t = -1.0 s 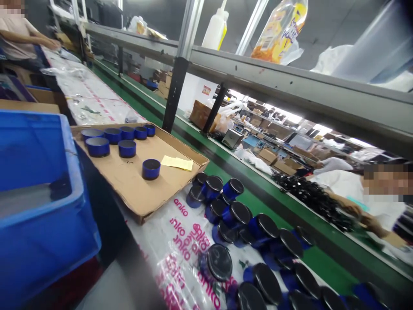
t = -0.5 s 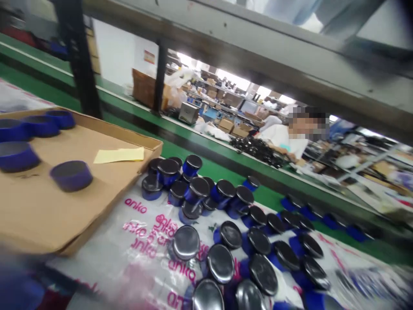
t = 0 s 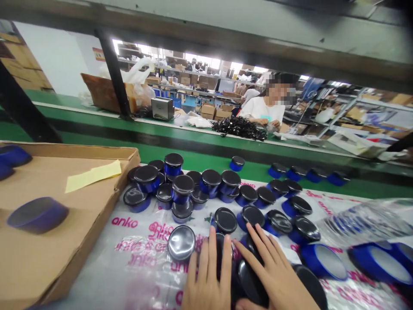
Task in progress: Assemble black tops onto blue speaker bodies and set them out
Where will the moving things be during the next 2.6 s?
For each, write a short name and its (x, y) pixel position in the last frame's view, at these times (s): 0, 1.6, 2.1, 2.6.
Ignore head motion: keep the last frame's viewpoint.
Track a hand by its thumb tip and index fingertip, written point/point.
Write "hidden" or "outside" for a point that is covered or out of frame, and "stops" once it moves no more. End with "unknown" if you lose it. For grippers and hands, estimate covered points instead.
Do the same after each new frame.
handful of blue speakers with black tops: (252, 276) hidden hidden outside

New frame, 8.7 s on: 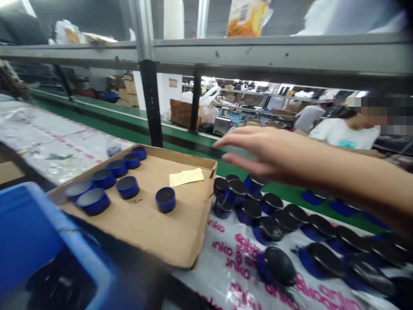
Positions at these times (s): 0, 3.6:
right hand: (225, 158)/(215, 149) outside

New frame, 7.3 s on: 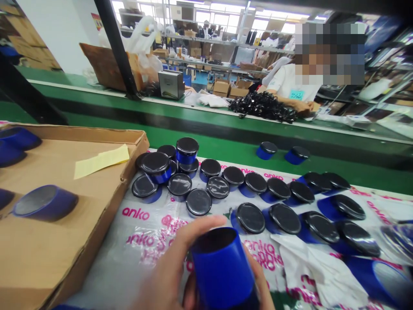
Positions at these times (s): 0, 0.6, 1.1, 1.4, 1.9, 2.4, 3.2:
blue speaker with black top: (223, 271) (228, 278) (237, 282) (232, 282) (225, 282) (224, 267) (222, 268)
left hand: (221, 286)/(220, 227) (228, 300)/(229, 238) (212, 305)/(225, 236) (214, 307)/(225, 233) (215, 309)/(220, 234) (210, 261)/(216, 226) (204, 269)/(214, 228)

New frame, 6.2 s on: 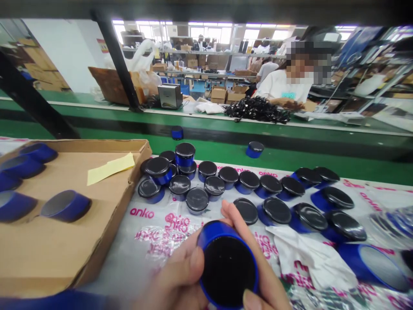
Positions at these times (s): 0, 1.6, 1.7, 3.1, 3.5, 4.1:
blue speaker with black top: (226, 263) (215, 250) (210, 251) (222, 260) (224, 262) (239, 274)
left hand: (207, 247)/(230, 236) (216, 265)/(212, 215) (221, 272)/(217, 223) (215, 270)/(226, 234) (227, 283)/(226, 233) (240, 283)/(244, 244)
right hand: (234, 263)/(230, 205) (222, 262)/(225, 209) (228, 246)/(212, 210) (232, 250)/(232, 222) unknown

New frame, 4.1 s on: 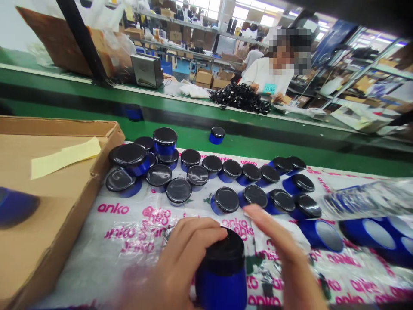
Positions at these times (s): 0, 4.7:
left hand: (222, 275)/(228, 239) (193, 273)/(225, 232)
right hand: (252, 299)/(261, 225) (234, 246)/(214, 235)

